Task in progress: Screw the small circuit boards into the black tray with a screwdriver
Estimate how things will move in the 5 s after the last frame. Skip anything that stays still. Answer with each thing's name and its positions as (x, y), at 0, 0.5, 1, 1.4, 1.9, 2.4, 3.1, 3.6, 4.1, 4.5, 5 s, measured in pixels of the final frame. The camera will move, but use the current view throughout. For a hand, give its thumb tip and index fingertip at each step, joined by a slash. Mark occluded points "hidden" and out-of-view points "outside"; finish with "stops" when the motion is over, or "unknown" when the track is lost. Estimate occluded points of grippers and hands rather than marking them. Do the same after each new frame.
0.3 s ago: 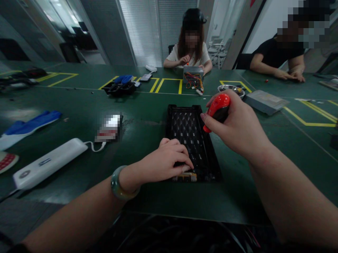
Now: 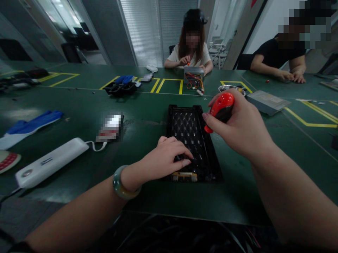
red and black screwdriver: (217, 115) (234, 118) (230, 126) (225, 128) (223, 129) (210, 131) (234, 120) (233, 123) (238, 118) (237, 120) (244, 120)
small circuit board with USB ports: (185, 176) (185, 176) (190, 177) (192, 178) (191, 177) (188, 176) (191, 177) stops
left hand: (190, 162)/(192, 160) (192, 163)/(193, 161) (200, 171)/(199, 172) (201, 170)/(198, 172) (199, 169)/(199, 169) (197, 164)/(198, 163) (202, 172)/(200, 169) (194, 165)/(201, 164) (195, 170)/(200, 167) (197, 170)/(199, 168) (198, 173)/(202, 171)
right hand: (204, 116)/(212, 107) (214, 121)/(224, 111) (212, 128)/(216, 118) (209, 131)/(215, 120) (207, 132)/(211, 121) (201, 134)/(208, 128) (217, 118)/(225, 110) (216, 124)/(225, 116) (219, 121)/(228, 112) (218, 122)/(226, 113) (223, 124)/(229, 113)

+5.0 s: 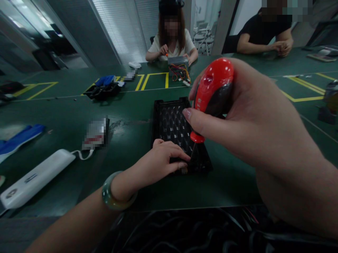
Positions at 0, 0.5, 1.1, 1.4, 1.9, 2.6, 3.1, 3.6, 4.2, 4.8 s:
red and black screwdriver: (210, 104) (208, 104) (195, 117) (194, 120) (190, 124) (201, 130) (204, 131) (199, 128) (234, 99) (180, 135)
left hand: (186, 165)/(190, 163) (189, 167)/(193, 167) (189, 167)/(191, 167) (190, 166)/(190, 167) (189, 168)/(189, 164) (191, 169)/(190, 163) (191, 169)/(189, 164) (191, 169)/(190, 163) (194, 170)/(193, 160) (153, 121)/(160, 122)
right hand: (190, 111)/(194, 99) (189, 113)/(193, 99) (184, 126)/(187, 114) (182, 130)/(186, 119) (179, 139)/(182, 113) (203, 134)/(205, 87) (195, 145)/(197, 100) (191, 144)/(191, 99) (225, 101)/(239, 72) (188, 132)/(173, 135)

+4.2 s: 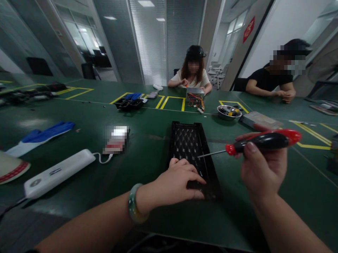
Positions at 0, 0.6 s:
red and black screwdriver: (252, 144) (194, 159)
left hand: (207, 197)/(206, 186) (175, 142)/(179, 143)
right hand: (245, 143)/(257, 126) (201, 157)/(187, 157)

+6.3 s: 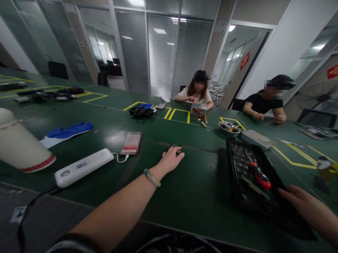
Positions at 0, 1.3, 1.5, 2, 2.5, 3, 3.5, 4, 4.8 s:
red and black screwdriver: (260, 176) (201, 163) stops
black plastic tray: (258, 181) (197, 169) stops
small circuit board with USB ports: (256, 188) (195, 179) (191, 178) (194, 173) (199, 168) (193, 196) (190, 199) (187, 199) (187, 200)
left hand: (184, 153)/(182, 149) (191, 200)/(183, 193) (188, 200)/(180, 196) (186, 198)/(184, 196) (188, 177)/(188, 177) (191, 195)/(193, 194) (189, 188)/(195, 191) (190, 167)/(195, 167) (188, 165)/(193, 164)
right hand: (280, 186)/(281, 191) (199, 171)/(198, 163) (194, 183)/(196, 178) (197, 177)/(198, 175) (203, 173)/(202, 175) (196, 195)/(196, 202) (196, 198)/(194, 199) (195, 199)/(189, 198) (195, 197)/(191, 200)

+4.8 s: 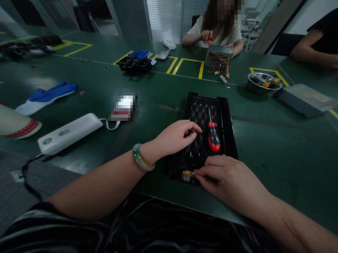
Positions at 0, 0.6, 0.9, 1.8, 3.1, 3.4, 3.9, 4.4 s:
red and black screwdriver: (213, 134) (213, 134) (213, 134) (290, 146) (285, 151) (272, 148) (258, 144) (258, 145)
small circuit board with USB ports: (190, 176) (190, 177) (197, 179) stops
left hand: (195, 135)/(202, 134) (195, 134)/(201, 133) (194, 134)/(201, 132) (194, 132)/(200, 129) (200, 171)/(202, 170) (192, 170)/(191, 169) (185, 168)/(181, 167) (186, 169)/(182, 171)
right hand: (200, 175)/(195, 177) (199, 177)/(192, 177) (228, 146)/(207, 139) outside/(310, 116) outside/(324, 124) (314, 143)/(299, 125) (267, 147)/(262, 131) (262, 150)/(260, 134)

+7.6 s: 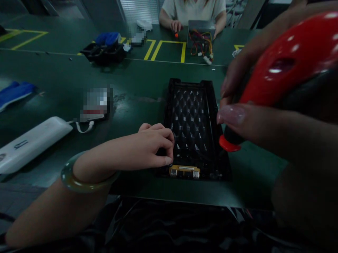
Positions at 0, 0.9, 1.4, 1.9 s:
red and black screwdriver: (275, 84) hidden hidden (273, 69)
left hand: (172, 160)/(168, 164) (189, 165)/(197, 153) (190, 155)/(190, 145) (182, 134)/(183, 133)

